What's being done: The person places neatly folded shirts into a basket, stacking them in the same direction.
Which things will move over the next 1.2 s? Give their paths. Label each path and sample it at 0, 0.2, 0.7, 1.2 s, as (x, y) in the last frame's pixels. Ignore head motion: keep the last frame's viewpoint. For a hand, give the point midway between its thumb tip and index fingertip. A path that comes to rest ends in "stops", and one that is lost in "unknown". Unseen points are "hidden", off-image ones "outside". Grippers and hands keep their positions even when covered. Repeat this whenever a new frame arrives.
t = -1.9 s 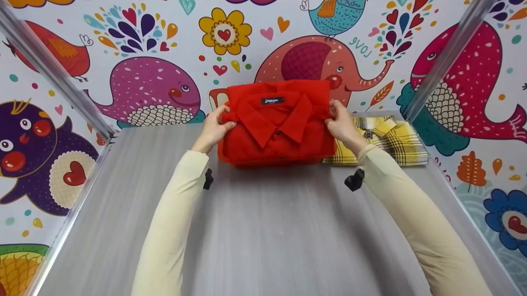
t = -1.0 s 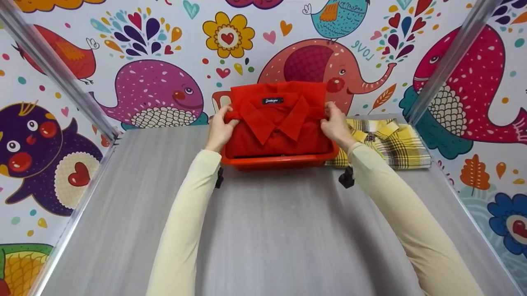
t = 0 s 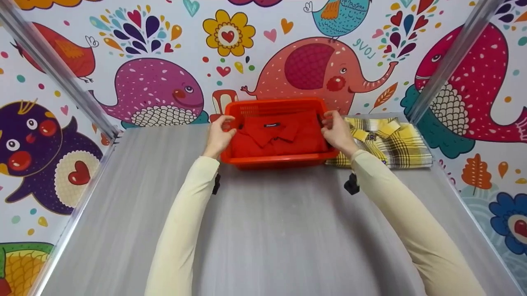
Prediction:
left hand: (235, 128) (235, 131) (229, 137) (217, 145)
right hand: (323, 126) (327, 130) (342, 138) (359, 145)

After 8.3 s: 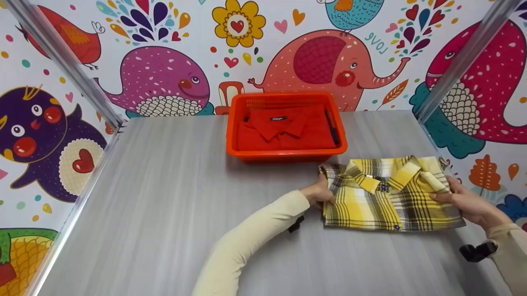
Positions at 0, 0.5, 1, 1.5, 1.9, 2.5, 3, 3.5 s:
folded yellow plaid shirt: (389, 196) (365, 200) (335, 206) (316, 206) (309, 202) (309, 176) (304, 152) hidden
left hand: (327, 191) (305, 199) (275, 203) (257, 203) (249, 199) (247, 180) (246, 155) unknown
right hand: (431, 189) (408, 191) (378, 193) (359, 192) (357, 191) (364, 171) (355, 146) unknown

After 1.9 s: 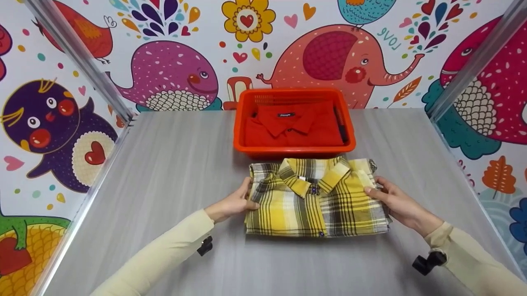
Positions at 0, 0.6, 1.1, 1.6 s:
folded yellow plaid shirt: (315, 200) (315, 174) (311, 149) hidden
left hand: (255, 194) (253, 175) (253, 150) unknown
right hand: (364, 190) (372, 170) (364, 144) unknown

